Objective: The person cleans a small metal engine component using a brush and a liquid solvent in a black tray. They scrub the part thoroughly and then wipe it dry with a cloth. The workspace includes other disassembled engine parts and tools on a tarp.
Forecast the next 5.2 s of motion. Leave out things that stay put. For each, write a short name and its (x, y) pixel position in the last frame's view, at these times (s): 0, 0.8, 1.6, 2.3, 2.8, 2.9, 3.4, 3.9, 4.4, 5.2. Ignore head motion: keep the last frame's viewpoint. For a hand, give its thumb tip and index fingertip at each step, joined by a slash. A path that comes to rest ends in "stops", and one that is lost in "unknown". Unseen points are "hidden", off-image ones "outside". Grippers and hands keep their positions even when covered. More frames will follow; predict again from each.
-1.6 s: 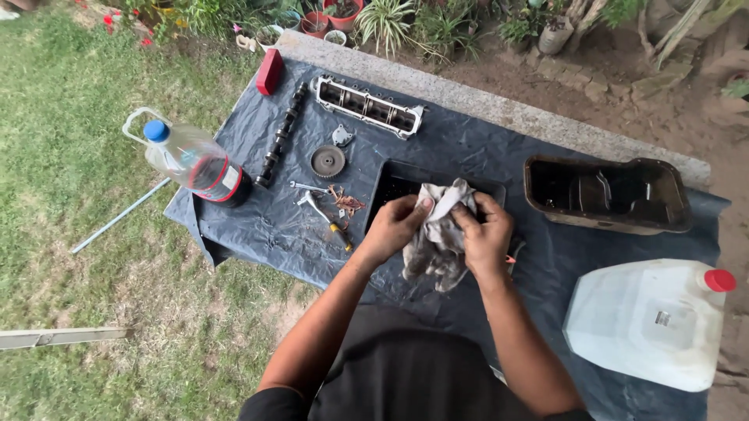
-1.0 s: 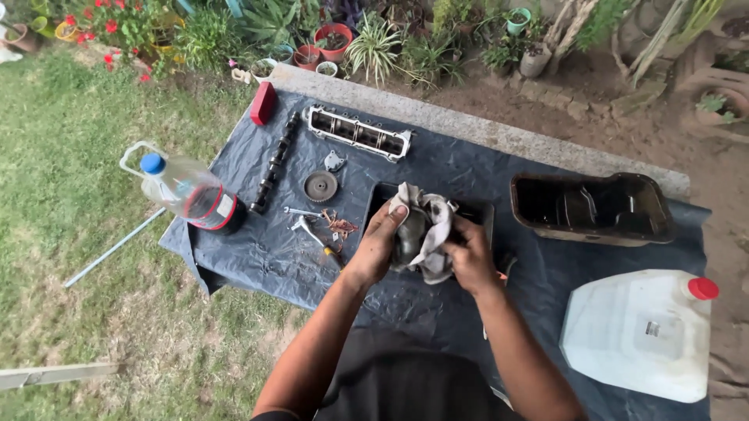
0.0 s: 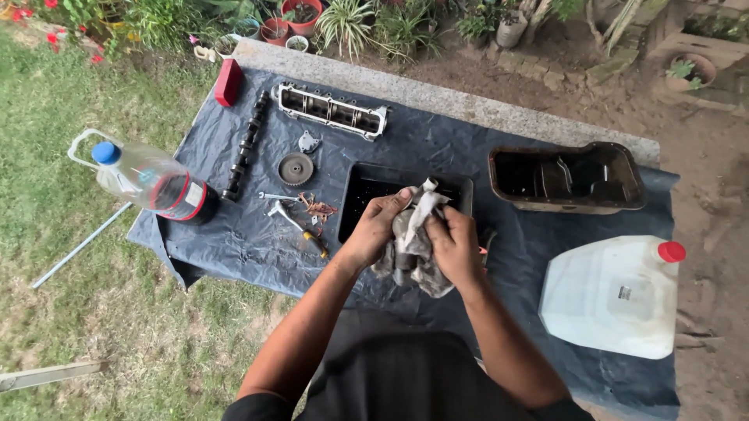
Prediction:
stained white cloth: (414, 239) (411, 243) (418, 238) (417, 243) (403, 244) (411, 243) (428, 229) (425, 241) (428, 231) (444, 253)
flanged metal pipe housing: (406, 255) hidden (409, 224) (410, 235) hidden hidden hidden (434, 219) hidden hidden
left hand: (413, 186)/(417, 216) (400, 206)/(410, 224) (396, 210)/(407, 216) (405, 241)/(405, 229) (401, 239)/(389, 234) (402, 219)/(395, 226) (424, 239)/(424, 214) (420, 245)/(420, 237) (425, 250)/(420, 213) (431, 266)/(448, 233)
right hand: (425, 214)/(425, 225) (409, 213)/(407, 228) (422, 241)/(416, 229) (422, 246)/(420, 217) (402, 252)/(414, 209) (415, 237)/(424, 207) (453, 225)/(447, 215) (439, 239)/(442, 224) (444, 237)/(442, 220) (474, 236)/(474, 231)

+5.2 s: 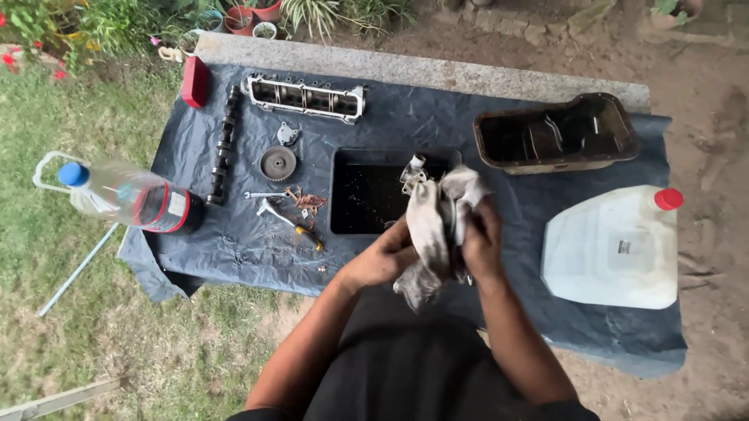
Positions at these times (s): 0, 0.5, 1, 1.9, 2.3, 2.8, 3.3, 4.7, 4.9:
stained white cloth: (435, 232) (402, 259) (406, 240) (389, 245) (387, 244) (388, 253) (406, 254) (410, 255) (400, 248)
left hand: (423, 248)/(436, 211) (409, 268)/(415, 227) (398, 262)/(398, 214) (377, 232)/(377, 214) (389, 229)/(388, 204) (390, 223)/(397, 212) (414, 241)/(414, 209) (386, 206)/(396, 218) (399, 208)/(403, 213)
right hand: (465, 210)/(464, 205) (425, 239)/(426, 224) (410, 216)/(418, 216) (393, 242)/(404, 212) (391, 254)/(406, 243) (403, 265)/(416, 256) (405, 258)/(423, 249) (396, 252)/(416, 243) (406, 254)/(421, 252)

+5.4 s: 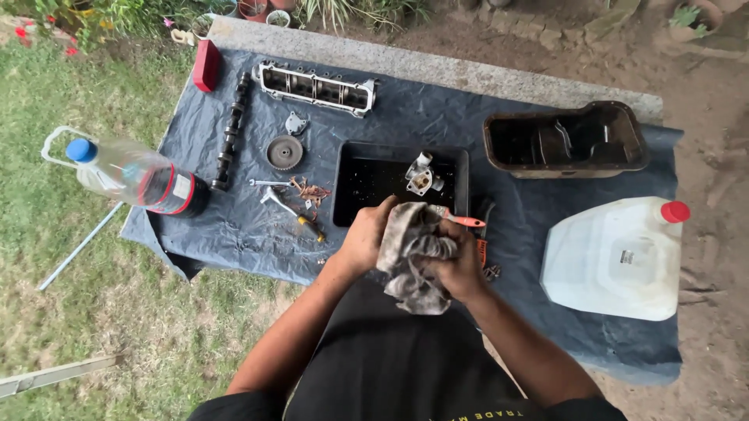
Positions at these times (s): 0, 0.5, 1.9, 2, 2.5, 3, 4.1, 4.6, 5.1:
stained white cloth: (414, 255) (413, 238) (423, 231) (423, 233) (436, 264) (418, 250) (411, 256) (430, 242) (453, 251)
flanged metal pipe housing: hidden (418, 224) (431, 222) (431, 224) (418, 235) (429, 236) (433, 251) (470, 241) (475, 234)
left hand: (406, 226)/(405, 212) (393, 207)/(405, 203) (406, 255)/(410, 245) (414, 265)/(419, 243) (413, 272)/(386, 253) (420, 255)/(424, 251) (402, 273)/(415, 270) (375, 229)/(387, 223) (379, 189)/(365, 177)
right hand: (409, 251)/(425, 244) (414, 252)/(431, 224) (445, 254)/(464, 228) (449, 253)/(466, 230) (439, 237)/(441, 245) (450, 267)/(464, 248) (459, 252)/(463, 250) (483, 246)/(500, 248) (465, 257)/(470, 238)

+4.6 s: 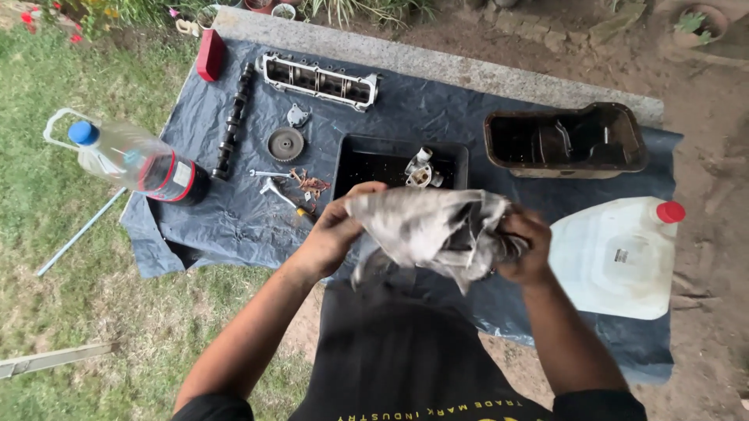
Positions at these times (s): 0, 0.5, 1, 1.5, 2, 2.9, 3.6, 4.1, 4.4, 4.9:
stained white cloth: (426, 232) (449, 241) (427, 222) (423, 219) (514, 246) (429, 240) (409, 259) (428, 246) (437, 237) (513, 229)
flanged metal pipe housing: (466, 232) (470, 225) (420, 226) (401, 197) (407, 196) (423, 202) (422, 209) (435, 207) (439, 199) (436, 214)
left hand: (372, 218)/(384, 212) (378, 180)/(365, 167) (404, 200)/(418, 228) (399, 212)/(397, 186) (400, 207)/(406, 183) (430, 198)/(442, 191) (431, 202)/(431, 207) (434, 229)/(442, 182) (430, 208)/(444, 178) (410, 187)/(447, 186)
right hand: (478, 237)/(495, 240) (460, 247)/(466, 229) (432, 261)/(443, 241) (456, 199)/(457, 202) (508, 219)/(507, 195) (443, 216)/(440, 189) (432, 217)/(429, 197) (434, 219)/(439, 204) (445, 208)/(453, 200) (484, 190)/(494, 187)

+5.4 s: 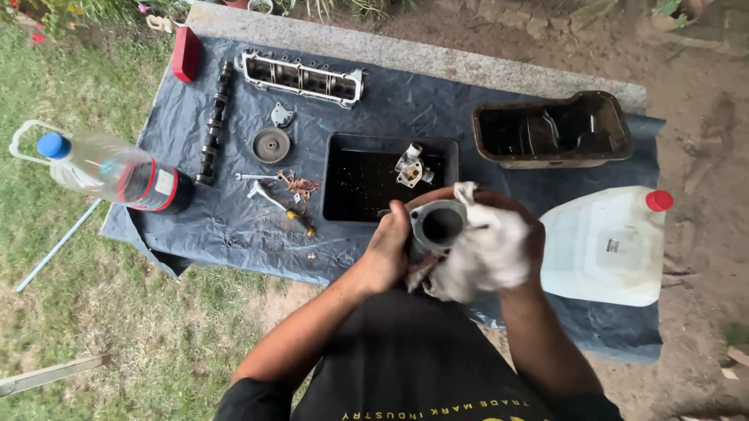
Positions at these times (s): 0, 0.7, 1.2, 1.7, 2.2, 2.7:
stained white cloth: (482, 248) (429, 246) (504, 248) (462, 245) (456, 248) (456, 248)
flanged metal pipe housing: (438, 228) (436, 202) (441, 199) (453, 161) (464, 174) (463, 185)
left hand: (415, 203)/(463, 190) (424, 186)/(425, 228) (402, 165)/(449, 222) (417, 158)/(441, 137) (435, 184)/(457, 137) (446, 200)/(438, 154)
right hand: (467, 222)/(468, 198) (460, 206)/(458, 190) (509, 223)/(498, 202) (539, 212)/(511, 172) (473, 209)/(508, 182) (478, 212)/(512, 186)

